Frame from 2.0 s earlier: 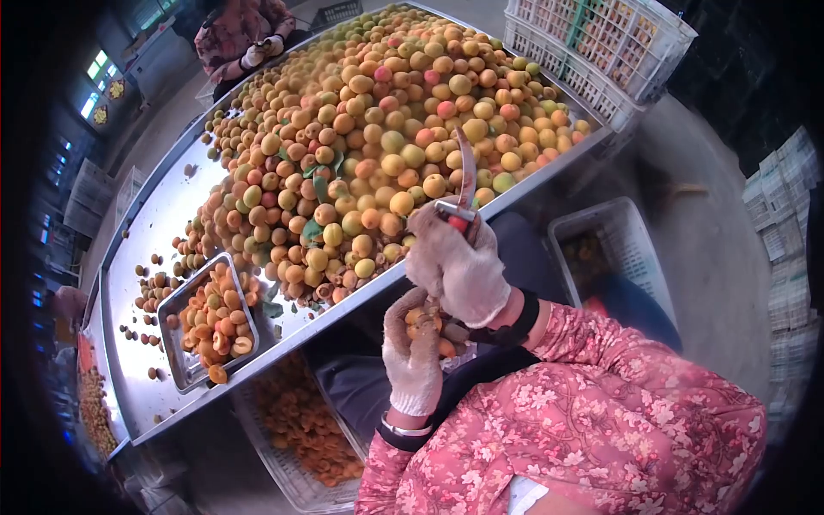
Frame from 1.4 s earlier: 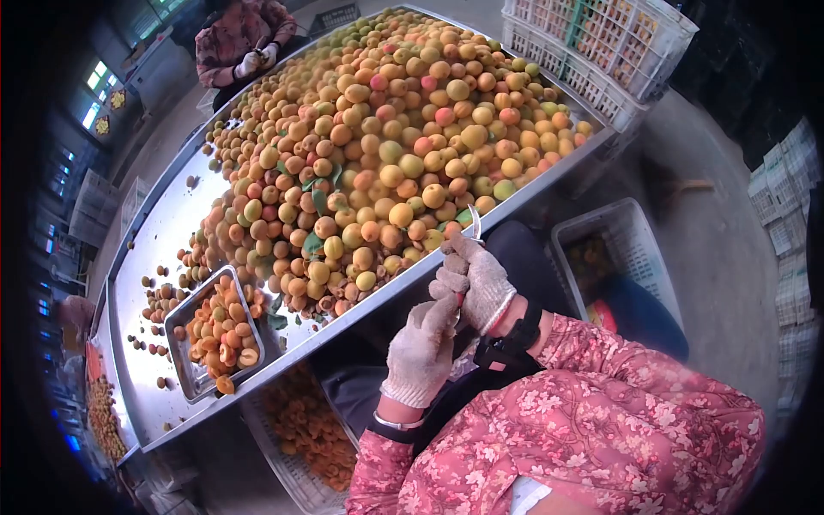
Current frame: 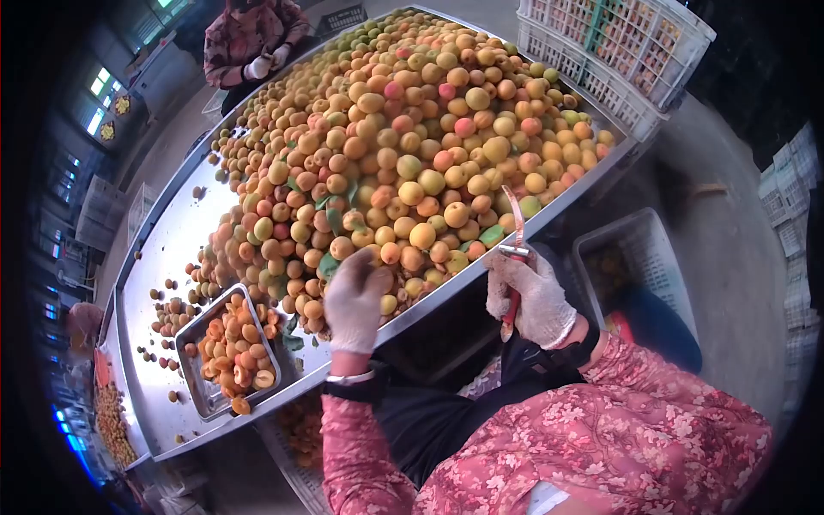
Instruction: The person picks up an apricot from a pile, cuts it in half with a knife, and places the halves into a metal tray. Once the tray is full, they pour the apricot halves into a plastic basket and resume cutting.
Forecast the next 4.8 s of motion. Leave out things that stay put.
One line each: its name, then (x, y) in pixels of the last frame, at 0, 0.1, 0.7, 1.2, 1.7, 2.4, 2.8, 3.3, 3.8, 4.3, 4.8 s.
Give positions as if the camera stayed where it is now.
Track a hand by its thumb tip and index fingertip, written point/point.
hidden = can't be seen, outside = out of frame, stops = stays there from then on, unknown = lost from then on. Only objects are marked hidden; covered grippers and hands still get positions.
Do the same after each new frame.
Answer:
red-handled curved knife: (518, 252) (529, 247) (538, 253) (459, 315) (440, 368) (443, 372) (431, 382) (392, 395) (380, 421) (422, 399) (433, 391)
yellow apricot: hidden hidden (413, 238) (407, 317) (415, 366) (426, 375) (421, 379) (389, 397) (370, 420) (386, 405) (389, 396)
left hand: (380, 269)/(369, 254) (414, 262)/(403, 235) (428, 253)/(408, 226) (402, 321)/(403, 286) (405, 383)/(415, 333) (415, 388)/(420, 348) (419, 382)/(411, 363) (387, 399)/(376, 382) (376, 420)/(362, 403) (360, 423)/(376, 373) (373, 418)/(379, 364)
right hand: (498, 257)/(490, 264) (511, 253)/(503, 259) (529, 267)/(520, 265) (456, 337)/(457, 324) (442, 384)/(429, 350) (447, 393)/(440, 347) (432, 394)/(410, 367) (397, 409)/(384, 395) (383, 411)/(402, 446) (434, 418)/(431, 408) (442, 412)/(446, 402)

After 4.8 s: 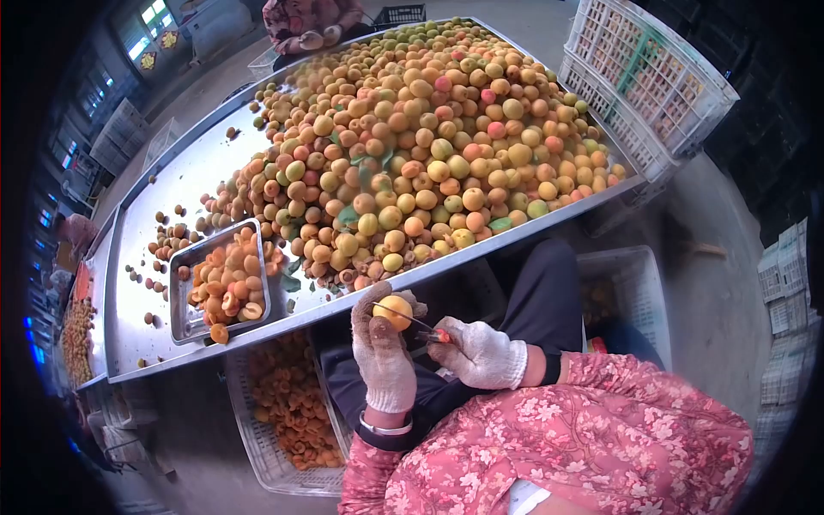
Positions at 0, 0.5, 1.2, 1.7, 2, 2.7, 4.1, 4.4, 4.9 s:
yellow apricot: (393, 313) (391, 313) (324, 324) (329, 316) (310, 331) (331, 325) (323, 348) (320, 363) (323, 358)
left hand: (376, 323)/(388, 286) (403, 310)/(391, 293) (305, 326)/(321, 305) (303, 322)/(322, 300) (298, 332)/(301, 308) (305, 324)/(328, 313) (326, 345)/(320, 322) (305, 368)/(307, 338) (325, 362)/(321, 341)
right hand: (432, 352)/(437, 346) (426, 346)/(422, 332) (358, 353)/(357, 345) (357, 348)/(357, 344) (354, 348)/(361, 350) (349, 353)/(346, 351) (349, 369)/(316, 329) (339, 376)/(325, 352) (346, 374)/(328, 349)

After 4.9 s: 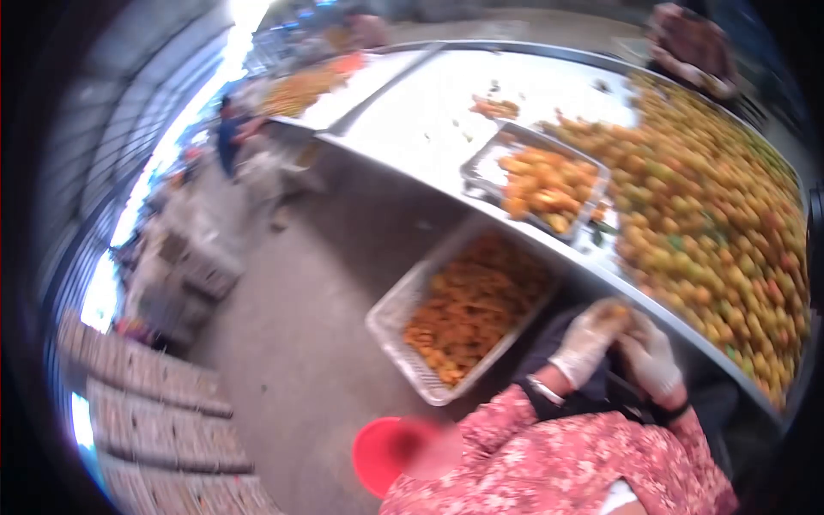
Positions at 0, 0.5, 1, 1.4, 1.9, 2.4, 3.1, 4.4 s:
red-handled curved knife: hidden (687, 278) (694, 272) (682, 282) (711, 283) (697, 276) (708, 274) (697, 279)
yellow apricot: (618, 314) (612, 326) (617, 318) (612, 320) (617, 326) (614, 326) (623, 334) (620, 340)
left hand: (621, 318)/(628, 303) (615, 319)/(616, 313) (619, 312)/(622, 304) (620, 317)/(618, 304) (626, 323)/(625, 309) (627, 326)/(624, 313) (635, 335)/(632, 318) (631, 338)/(626, 320)
right hand: (622, 339)/(623, 312) (667, 273)/(666, 251) (669, 270)/(670, 245) (661, 278)/(669, 247) (681, 276)/(686, 246) (674, 268)/(672, 244) (694, 268)/(690, 245) (682, 275)/(679, 253)

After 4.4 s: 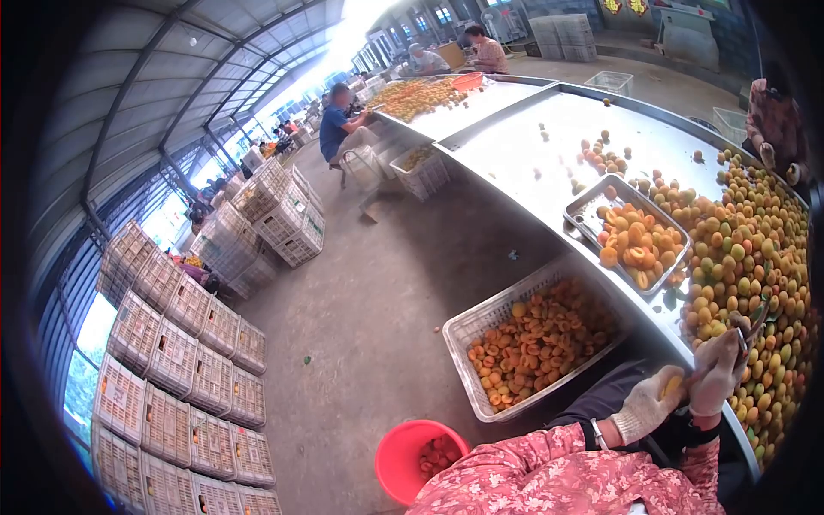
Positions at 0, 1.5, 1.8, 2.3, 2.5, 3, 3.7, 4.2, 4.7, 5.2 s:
red-handled curved knife: (744, 341) (733, 358) (734, 360) (735, 359) (738, 357) (736, 363) (719, 362) (704, 374) (718, 375) (739, 386)
yellow apricot: (672, 388) (681, 405) (680, 399) (680, 411) (680, 412) (679, 408) (675, 385) stops
left hand: (681, 387)/(681, 371) (690, 408)/(695, 379) (689, 403)/(693, 378) (688, 416)/(702, 383) (687, 418)/(702, 384) (690, 412)/(700, 380) (680, 370)/(686, 370) stops
right hand: (733, 336)/(735, 317) (739, 338)/(729, 326) (744, 342)/(738, 328) (739, 345)/(732, 334) (738, 345)/(731, 334) (745, 347)/(739, 335) (712, 360)/(715, 347) (686, 380)/(691, 365) (703, 371)/(707, 362) (728, 384)/(733, 374)

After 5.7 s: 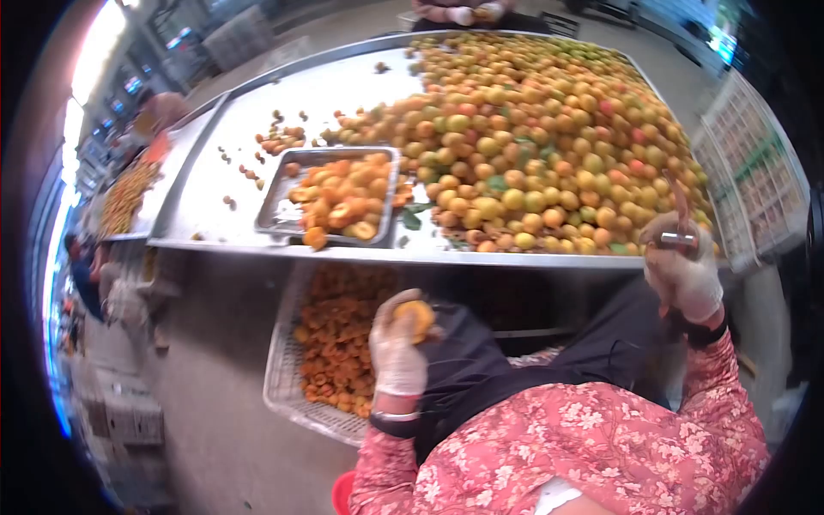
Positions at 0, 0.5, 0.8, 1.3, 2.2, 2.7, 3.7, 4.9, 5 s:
red-handled curved knife: (677, 239) (607, 291) (578, 299) (480, 184) (394, 193) (399, 185) (311, 314) (347, 287) (341, 285)
rectangular metal tray: (328, 196) (328, 196) (328, 196) (328, 196) (324, 195) (333, 205) (258, 364) (300, 313) (301, 310)
yellow apricot: (413, 321) (354, 315) (308, 257) (299, 245) (286, 205) hidden hidden hidden hidden
heap of apricot halves: (344, 197) (344, 197) (344, 197) (344, 197) (337, 194) (344, 203) (269, 356) (330, 303) (326, 300)
left hand: (409, 307)/(414, 293) (353, 303)/(352, 293) (304, 245)/(303, 239) (304, 240)/(299, 237) (301, 201)/(282, 190) (269, 218)/(264, 223) (192, 414)/(185, 411) (276, 336)/(259, 322) (274, 331)/(260, 316)
right hand: (653, 254)/(649, 237) (587, 307)/(589, 292) (560, 315)/(562, 301) (461, 182)/(468, 193) (379, 195)/(387, 195) (382, 189)/(389, 184) (315, 328)/(313, 320) (346, 300)/(348, 298) (341, 297)/(344, 294)

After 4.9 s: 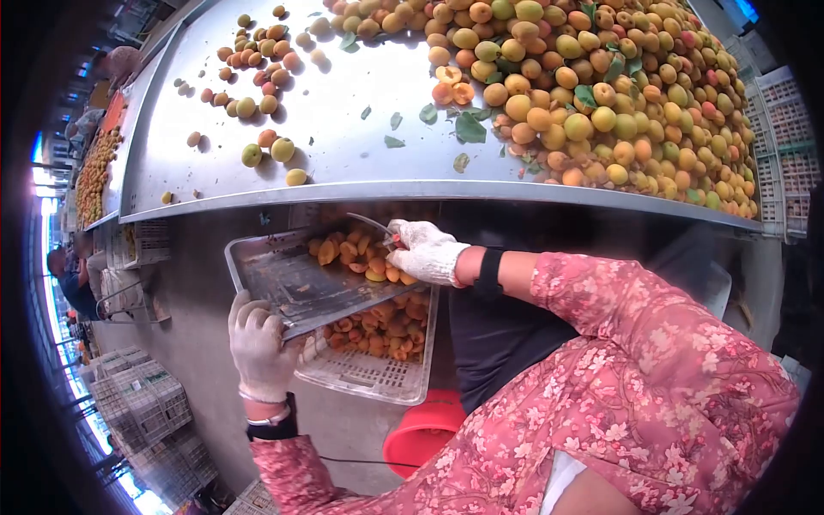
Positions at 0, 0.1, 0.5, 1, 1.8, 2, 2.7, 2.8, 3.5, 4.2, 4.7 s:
red-handled curved knife: (390, 237) (387, 241) (486, 199) (544, 214) (559, 252) (556, 250) (633, 157) (637, 145) (433, 115) (723, 187) (759, 237)
rectangular metal tray: (324, 277) (326, 276) (318, 250) (326, 291) (364, 388) (329, 387) (482, 162) (483, 139) (343, 102) (336, 95) (336, 95)
heap of apricot halves: (360, 255) (357, 253) (372, 229) (384, 248) (384, 248) (384, 248) hidden hidden hidden hidden hidden
pair of apricot halves: (451, 86) (451, 86) (451, 86) (451, 86) (451, 86) (451, 86) (451, 86) (451, 86) (451, 86) (459, 88) (424, 84)
left hand: (307, 333)/(280, 324) (303, 329)/(279, 316) (295, 291)/(273, 279) (293, 345)/(270, 338) (342, 442)/(321, 440) (302, 484)/(273, 493) (336, 280)/(335, 271) (341, 250)/(346, 226) (355, 191)/(361, 162) (479, 98)/(462, 63) (477, 89)/(467, 77)
right hand: (393, 258)/(393, 252) (390, 259)/(391, 252) (465, 220)/(463, 213) (525, 234)/(523, 230) (544, 275)/(543, 268) (539, 271)/(538, 266) (617, 160)/(602, 150) (619, 152)/(604, 140) (414, 127)/(422, 130) (717, 183)/(705, 172) (756, 235)/(751, 220)

